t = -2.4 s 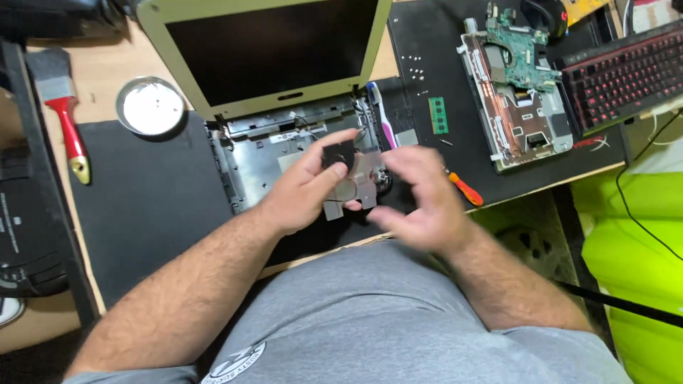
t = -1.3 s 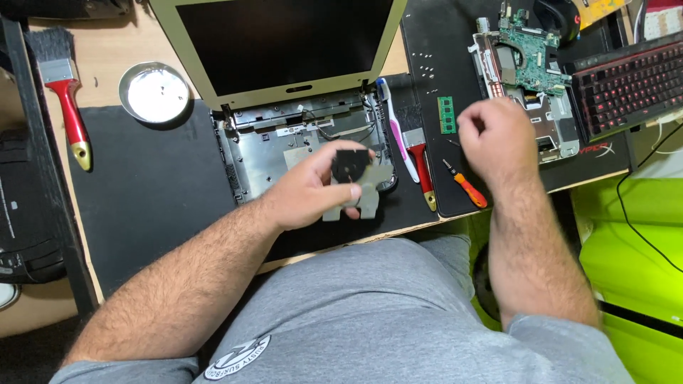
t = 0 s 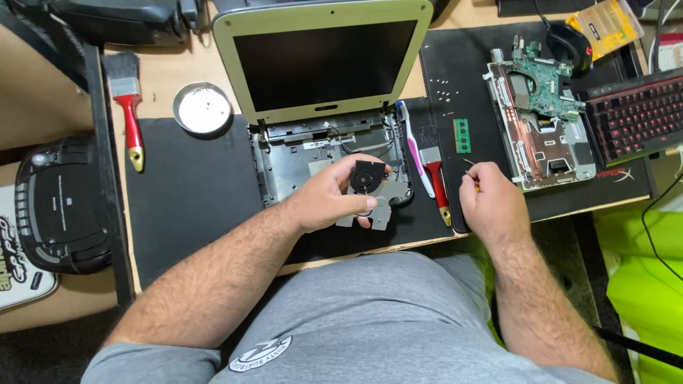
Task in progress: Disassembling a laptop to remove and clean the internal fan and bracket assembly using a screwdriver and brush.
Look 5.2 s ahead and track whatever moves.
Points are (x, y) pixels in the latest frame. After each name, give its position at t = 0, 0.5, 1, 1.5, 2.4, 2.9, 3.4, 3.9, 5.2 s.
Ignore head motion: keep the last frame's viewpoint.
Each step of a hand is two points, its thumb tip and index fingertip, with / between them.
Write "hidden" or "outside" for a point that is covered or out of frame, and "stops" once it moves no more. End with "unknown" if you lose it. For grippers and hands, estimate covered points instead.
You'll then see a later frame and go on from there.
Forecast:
silver metal fan bracket: (374, 204) (375, 201) (372, 191) (370, 195) (371, 193) (371, 199) (368, 210) (369, 200) (361, 183)
small black cooling fan: (366, 177) (366, 177) (357, 163) (362, 166) (360, 169) (361, 175) (366, 165) (353, 178) (343, 137)
small metal screwdriver bit: (468, 161) (468, 161) (468, 161) (468, 161) (456, 157) (446, 157) hidden hidden (365, 164)
left hand: (376, 204)/(386, 164) (374, 201)/(384, 166) (369, 185)/(374, 147) (366, 180)/(380, 150) (370, 181)/(381, 155) (371, 184)/(383, 166) (372, 189)/(374, 187) (374, 185)/(368, 190) (363, 159)/(366, 159)
right hand: (462, 180)/(467, 177) (460, 171)/(463, 171) (460, 173)/(465, 169) (470, 163)/(470, 161) (462, 164)/(462, 159) (450, 165)/(453, 169) (379, 196)/(385, 198) (460, 91)/(464, 89) (441, 153)/(413, 133)

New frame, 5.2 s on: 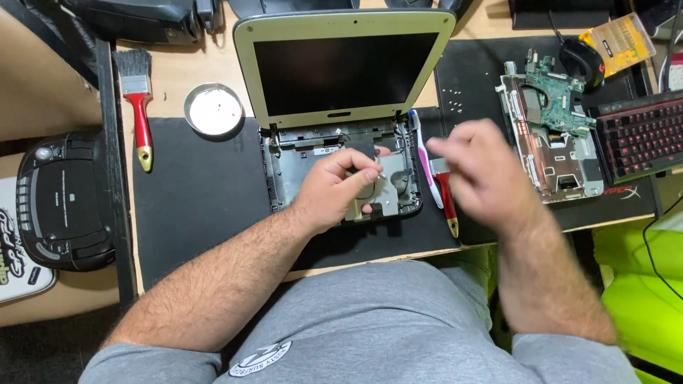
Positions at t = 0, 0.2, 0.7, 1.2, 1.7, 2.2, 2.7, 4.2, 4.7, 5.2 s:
silver metal fan bracket: (376, 194) (377, 195) (373, 201) (375, 203) (380, 190) (386, 182) (335, 199) (372, 177) (371, 184) (370, 182)
small black cooling fan: (360, 147) (357, 150) (361, 155) (366, 158) (364, 157) (369, 151) (358, 163) (379, 146) stops
orange-red screwdriver: hidden (415, 198) (410, 199) (407, 203) (446, 138) (456, 129) (392, 152) (436, 143) (407, 159) (406, 157)
small metal screwdriver bit: (381, 176) (381, 176) (384, 183) (387, 188) (400, 91) (405, 96) (360, 107) (389, 147) hidden hidden
left hand: (379, 170)/(381, 170) (378, 170)/(381, 169) (382, 177)/(383, 174) (383, 182)/(383, 179) (367, 183)/(375, 143) (366, 173)/(369, 129) (350, 170)/(377, 164) (364, 163)/(380, 140) (367, 172)/(377, 142) (365, 171)/(375, 142)
right hand: (457, 166)/(430, 145) (405, 207)/(403, 176) (400, 203)/(403, 179) (397, 206)/(416, 200) (433, 173)/(439, 147) (439, 129)/(446, 129) (372, 166)/(378, 165) (415, 158)/(462, 113) (390, 172)/(422, 145) (392, 171)/(420, 144)

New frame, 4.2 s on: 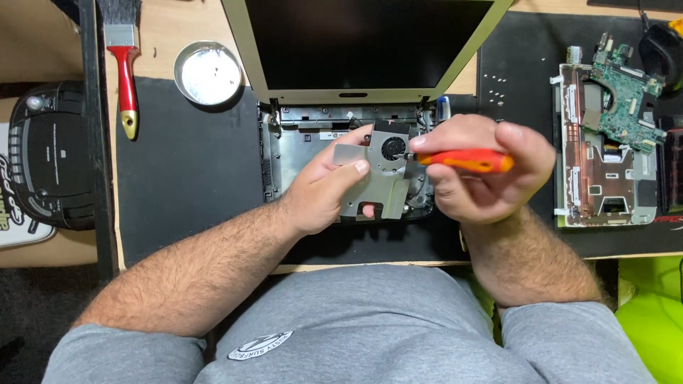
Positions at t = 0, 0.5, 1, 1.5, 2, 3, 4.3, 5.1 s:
orange-red screwdriver: (461, 160) (419, 170) (415, 168) (400, 165) (395, 166) (406, 171) (406, 168) (417, 159)
left hand: (371, 163)/(395, 136) (375, 171)/(392, 135) (372, 169)/(389, 135) (366, 167)/(384, 134) (364, 167)/(381, 134) (367, 171)/(386, 134) stops
right hand: (432, 171)/(504, 130) (400, 179)/(444, 159) (402, 180)/(440, 158) (387, 176)/(409, 168) (393, 173)/(405, 171) (398, 183)/(414, 191) (398, 181)/(415, 182) (411, 169)/(442, 173)

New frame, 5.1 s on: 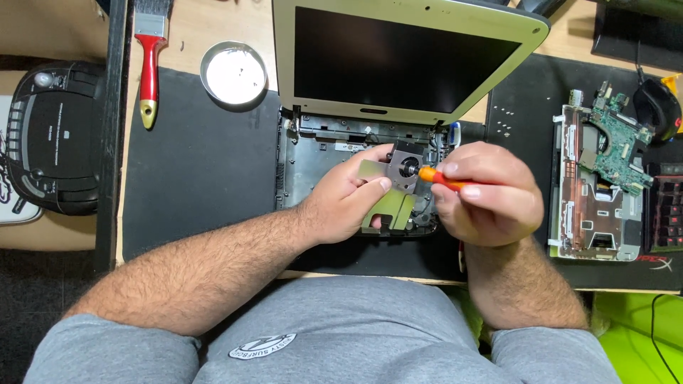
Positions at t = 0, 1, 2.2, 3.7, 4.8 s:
silver metal fan bracket: (393, 192) (399, 195) (396, 191) (330, 120) hidden
small black cooling fan: (409, 163) (418, 175) (415, 176) (360, 97) hidden
orange-red screwdriver: (443, 179) (504, 198) hidden (507, 201) (507, 201)
left hand: (386, 183)/(407, 152) (390, 185)/(394, 164) (384, 180)/(394, 163) (323, 125)/(324, 113) unknown
right hand: (431, 188)/(462, 195) (495, 199)/(505, 190) (425, 150)/(417, 142) (386, 245)/(389, 237) (388, 241)/(390, 235)

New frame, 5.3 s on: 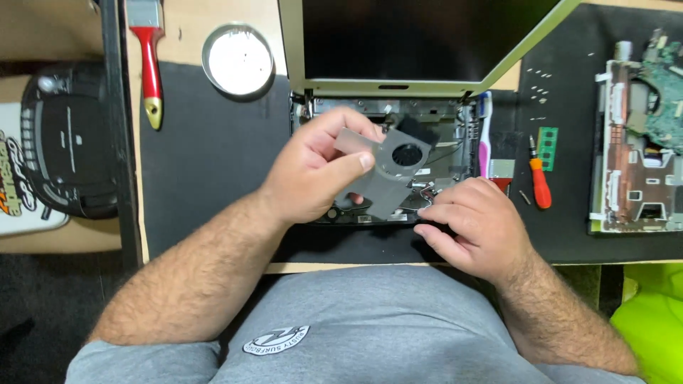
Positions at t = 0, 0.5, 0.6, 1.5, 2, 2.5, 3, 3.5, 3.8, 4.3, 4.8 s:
silver metal fan bracket: (386, 171) (386, 169) (386, 171) (378, 175) (378, 172) (373, 162) (378, 161) (375, 158) (372, 157) (375, 164) (389, 222)
small black cooling fan: (410, 146) (408, 149) (409, 152) (400, 153) (400, 147) (389, 136) (392, 132) (390, 131) (387, 130) (392, 138) (412, 215)
left hand: (371, 157)/(378, 145) (376, 163)/(382, 150) (378, 163)/(383, 150) (374, 166)/(372, 156) (375, 173)/(371, 155) (370, 164)/(382, 129) (371, 166)/(384, 130) (371, 162)/(382, 123) (373, 159)/(381, 123) (375, 164)/(386, 130) (388, 214)/(401, 205)
right hand: (418, 228)/(422, 215) (447, 230)/(450, 216) (462, 236)/(468, 219) (473, 237)/(480, 219) (474, 238)/(477, 221) (476, 232)/(482, 219) (474, 232)/(479, 219) (474, 231)/(478, 218) (473, 229)/(478, 218) (475, 230)/(480, 219) (419, 213)/(396, 192)

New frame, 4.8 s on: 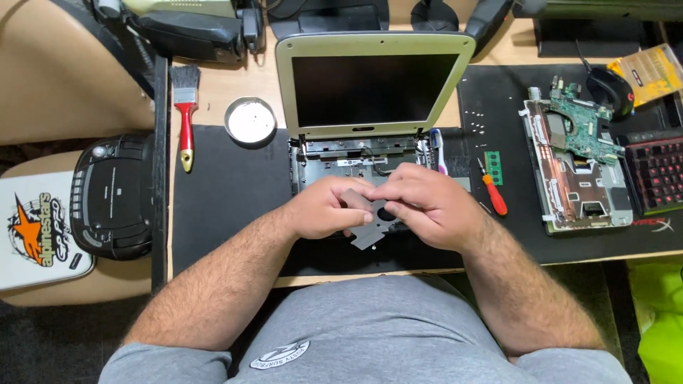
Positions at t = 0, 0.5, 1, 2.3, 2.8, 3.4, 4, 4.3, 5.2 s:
silver metal fan bracket: (371, 219) (376, 211) (367, 197) (368, 182) (352, 169) (347, 153) (331, 139) (333, 140) (338, 143)
small black cooling fan: (387, 211) (393, 208) (404, 191) (411, 183) (395, 186) (391, 180) (376, 158) (375, 162) (377, 167)
left hand: (371, 217)/(381, 210) (374, 204)/(379, 194) (362, 188)/(362, 177) (394, 236)/(379, 191) (383, 220)/(362, 202) (369, 189)/(372, 186) (359, 167)/(361, 179) (361, 169)/(361, 174) (361, 168)/(365, 167)
right hand: (389, 202)/(371, 190) (400, 191)/(395, 189) (417, 186)/(424, 182) (402, 180)/(401, 156) (393, 187)/(394, 165) (419, 184)/(433, 148) (498, 202)/(494, 187) (449, 197)/(450, 184) (460, 233)/(461, 210)

